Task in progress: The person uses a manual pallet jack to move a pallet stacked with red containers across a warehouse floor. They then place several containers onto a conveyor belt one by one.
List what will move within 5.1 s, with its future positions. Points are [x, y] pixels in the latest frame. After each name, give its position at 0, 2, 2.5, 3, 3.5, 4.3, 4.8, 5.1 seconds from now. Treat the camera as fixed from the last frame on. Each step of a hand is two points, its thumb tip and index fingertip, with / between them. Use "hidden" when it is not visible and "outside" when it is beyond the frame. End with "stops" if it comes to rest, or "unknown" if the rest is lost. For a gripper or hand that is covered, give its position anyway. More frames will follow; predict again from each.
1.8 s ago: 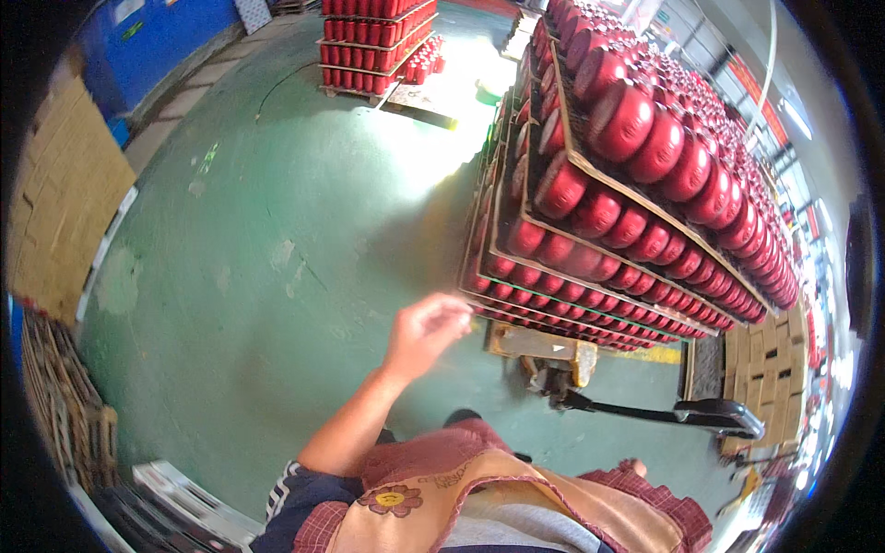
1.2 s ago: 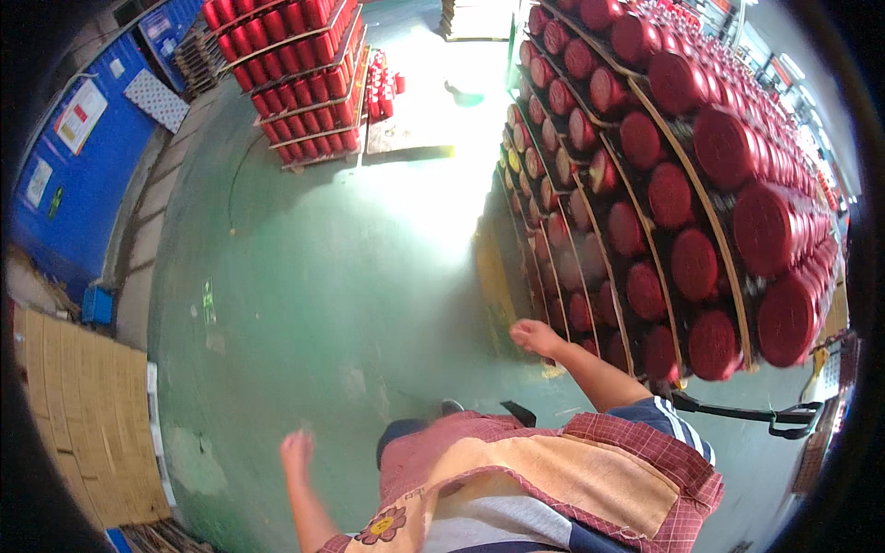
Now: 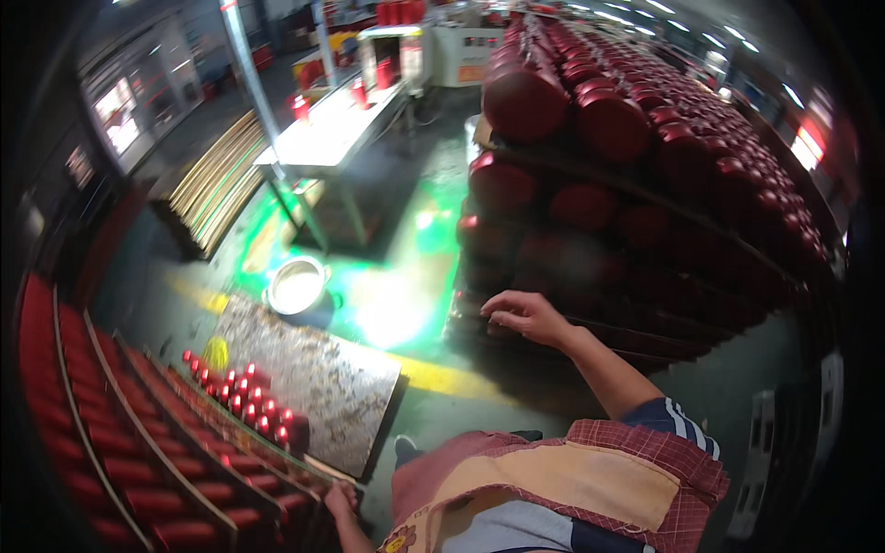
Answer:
round flat red bottle: hidden [448, 69] [312, 22] [246, 162] [221, 187] [219, 190] [254, 166] [306, 68]
round flat red bottle: hidden [429, 46] [368, 62] [274, 119] [241, 151] [236, 154] [310, 122] [348, 68]
left hand: [330, 475]/[346, 481] [409, 45]/[427, 25] [294, 89]/[301, 86] [242, 219]/[251, 211] [231, 239]/[240, 223] [217, 242]/[231, 229] [247, 215]/[258, 215] [304, 119]/[295, 121]
right hand: [496, 318]/[487, 312] [424, 51]/[440, 36] [396, 71]/[407, 72] [285, 144]/[276, 152] [257, 171]/[247, 177] [245, 179]/[236, 190] [328, 128]/[328, 135] [354, 80]/[356, 74]

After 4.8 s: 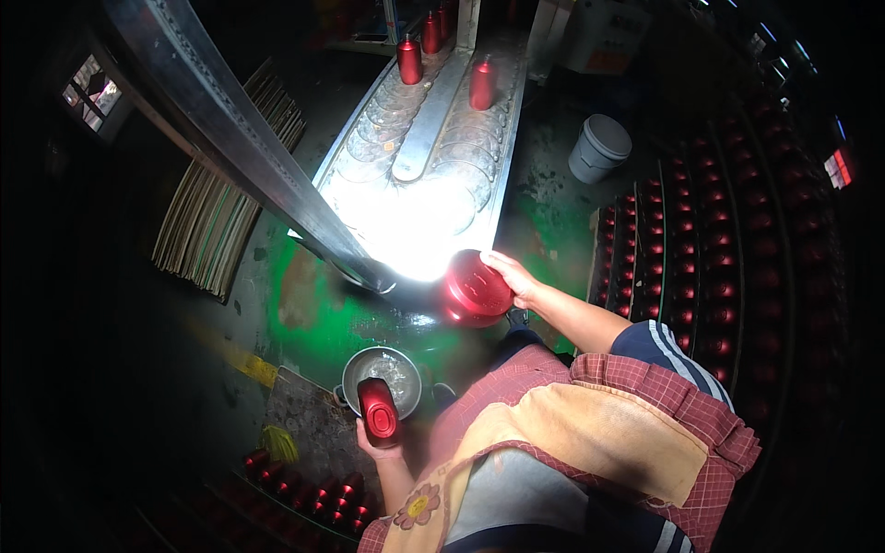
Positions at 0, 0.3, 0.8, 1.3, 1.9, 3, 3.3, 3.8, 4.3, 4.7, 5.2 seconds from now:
round flat red bottle: [378, 409] [483, 158] [516, 29] [507, 31] [604, 23] [604, 23] [604, 23] [604, 23] hidden hidden hidden
round flat red bottle: [477, 288] [520, 107] [496, 53] [495, 46] [535, 20] [535, 20] [535, 20] hidden hidden hidden hidden
round flat red bottle: hidden hidden hidden hidden hidden [817, 229] [810, 221] [755, 151] [645, 122] [505, 310] [370, 437]
round flat red bottle: hidden hidden hidden hidden hidden [814, 258] [813, 264] [819, 266] [778, 226] [616, 219] [380, 371]
left hand: [354, 418]/[363, 398] [433, 239]/[400, 220] [489, 108]/[482, 82] [495, 101]/[481, 76] [495, 69]/[489, 59] [807, 241]/[826, 220] [799, 240]/[823, 223] [745, 156]/[749, 117] [633, 99]/[615, 83] [478, 319]/[469, 278] [372, 444]/[363, 415]
right hand: [483, 254]/[473, 256] [510, 119]/[510, 102] [467, 76]/[459, 63] [475, 69]/[468, 58] [552, 99]/[548, 85] [809, 251]/[833, 247] [804, 250]/[831, 244] [802, 259]/[824, 242] [796, 245]/[808, 230] [648, 200]/[607, 173] [381, 349]/[361, 369]

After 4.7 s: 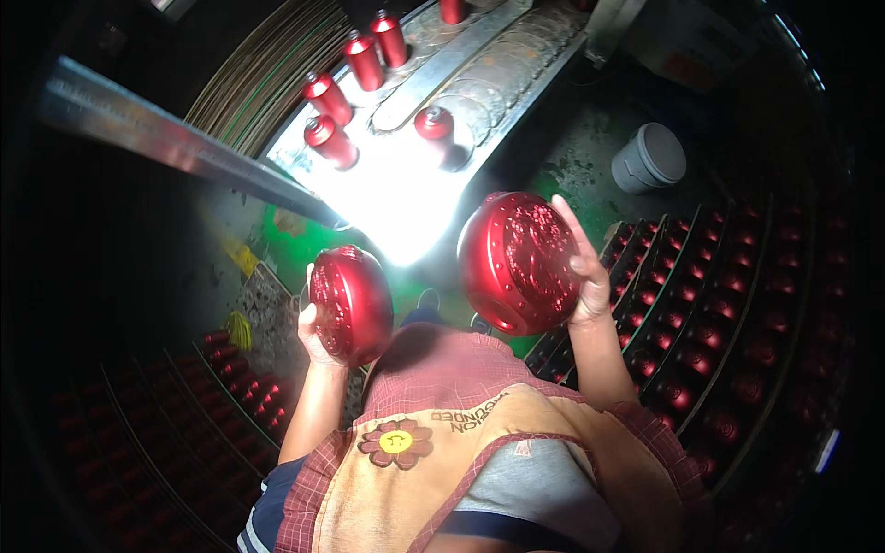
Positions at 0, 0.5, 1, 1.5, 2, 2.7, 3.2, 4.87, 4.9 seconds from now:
white plastic bucket: [649, 158] [649, 158] [649, 158] [649, 158] [649, 158] [649, 158] [649, 158] [638, 143] [638, 144]
round flat red bottle: [350, 304] [273, 352] [254, 352] [264, 348] [315, 275] [388, 18] [378, 42] hidden hidden
round flat red bottle: [520, 263] [278, 304] [240, 316] [405, 218] [509, 34] [522, 23] [522, 23] hidden hidden
left hand: [309, 304]/[334, 261] [272, 359]/[273, 332] [256, 358]/[256, 335] [258, 354]/[272, 327] [280, 281]/[293, 256] [397, 25]/[369, 8] [372, 19]/[333, 17] [614, 145]/[607, 146] [613, 147]/[607, 148]
right hand: [572, 261]/[550, 201] [285, 286]/[267, 296] [253, 296]/[235, 304] [426, 196]/[406, 179] [509, 58]/[501, 35] [543, 75]/[538, 53] [613, 173]/[619, 156] [617, 235]/[615, 239] [617, 233]/[614, 237]

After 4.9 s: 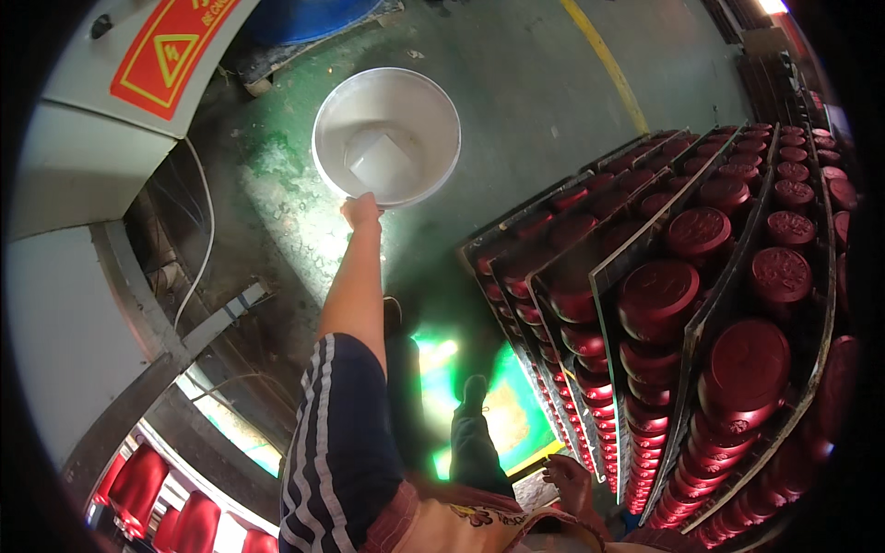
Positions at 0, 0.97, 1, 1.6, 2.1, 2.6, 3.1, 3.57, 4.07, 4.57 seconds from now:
white plastic bucket: [386, 138] [394, 283] [394, 290] [429, 418] stops
round flat red bottle: hidden hidden hidden hidden hidden hidden [430, 532] outside outside outside
left hand: [375, 191]/[370, 195] [403, 339]/[400, 336] [404, 343]/[401, 341] [448, 439]/[438, 402] unknown
right hand: [554, 470]/[552, 458] [566, 465]/[563, 454] [566, 467]/[563, 456] [645, 540]/[653, 537] unknown

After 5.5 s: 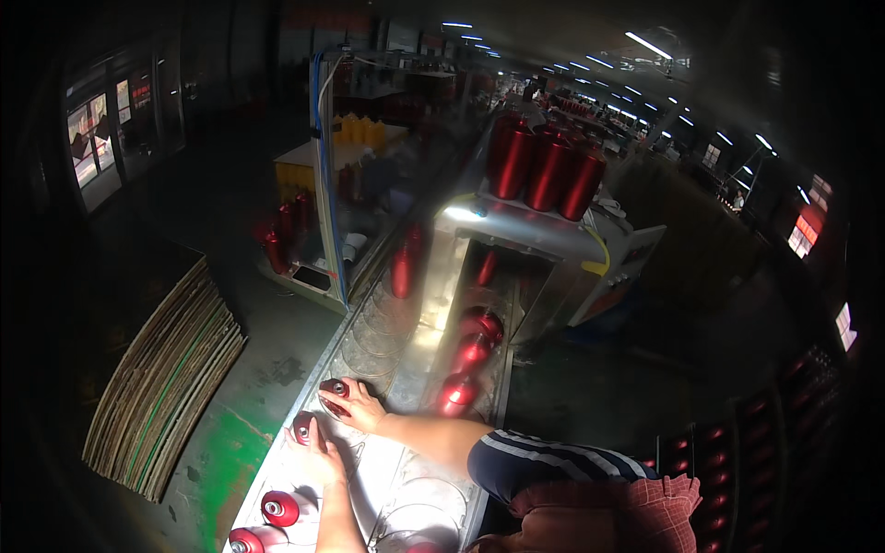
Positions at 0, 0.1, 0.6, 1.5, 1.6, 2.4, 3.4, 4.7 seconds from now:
round flat red bottle: [307, 430] [311, 440] [310, 474] hidden hidden hidden hidden [598, 400]
round flat red bottle: [339, 394] [343, 410] [352, 465] stops
round flat red bottle: hidden hidden hidden hidden hidden hidden [660, 440] [640, 436]
round flat red bottle: hidden hidden hidden hidden hidden hidden [720, 468] [684, 435]
left hand: [328, 445]/[314, 423] [335, 452]/[317, 432] [327, 479]/[303, 462] [725, 435]/[728, 430] [736, 437]/[740, 432] unknown
right hand: [345, 417]/[321, 390] [350, 435]/[323, 410] [394, 478]/[372, 466] [748, 527]/[755, 515] unknown

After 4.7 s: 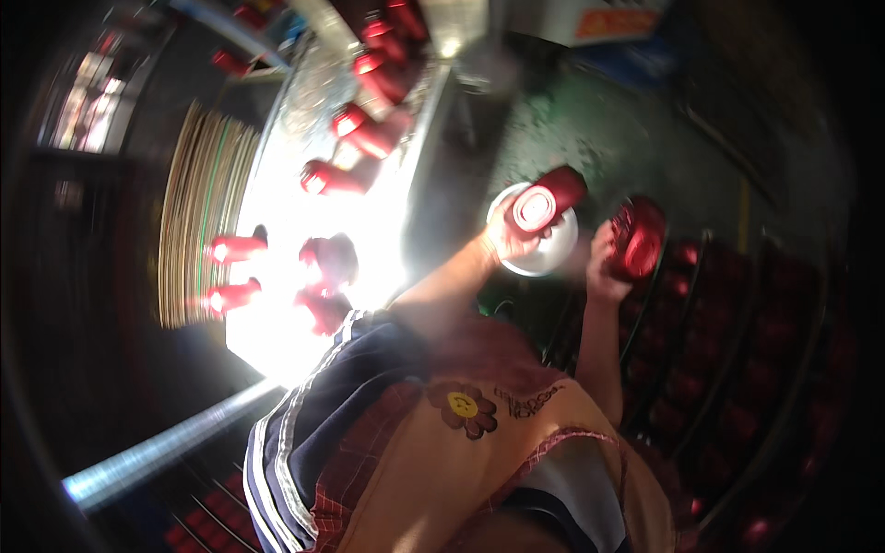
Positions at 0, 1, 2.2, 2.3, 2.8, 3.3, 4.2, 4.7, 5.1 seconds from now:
round flat red bottle: [321, 311] [321, 311] [358, 155] [360, 156] [374, 136] hidden hidden hidden hidden
round flat red bottle: [546, 200] [335, 330] [353, 243] [347, 231] [372, 51] [372, 51] [372, 51] [372, 51] hidden
round flat red bottle: [635, 238] [343, 295] [350, 204] [350, 204] [350, 204] [350, 204] [350, 204] [350, 204] hidden
round flat red bottle: outside outside outside outside outside outside [609, 490] [540, 139] [525, 127]
round flat red bottle: outside outside outside outside outside outside [596, 539] [623, 211] [603, 164]
left hand: [522, 190]/[554, 200] [345, 338]/[316, 333] [349, 240]/[327, 233] [344, 238]/[317, 236] [496, 268]/[504, 263] [636, 537]/[652, 543] [613, 461]/[685, 399] [518, 131]/[561, 149] [501, 124]/[546, 131]
right hand: [642, 247]/[626, 223] [366, 310]/[360, 275] [380, 164]/[388, 124] [385, 165]/[395, 125] [542, 363]/[555, 352] outside outside [626, 226]/[605, 189] [612, 175]/[591, 151]

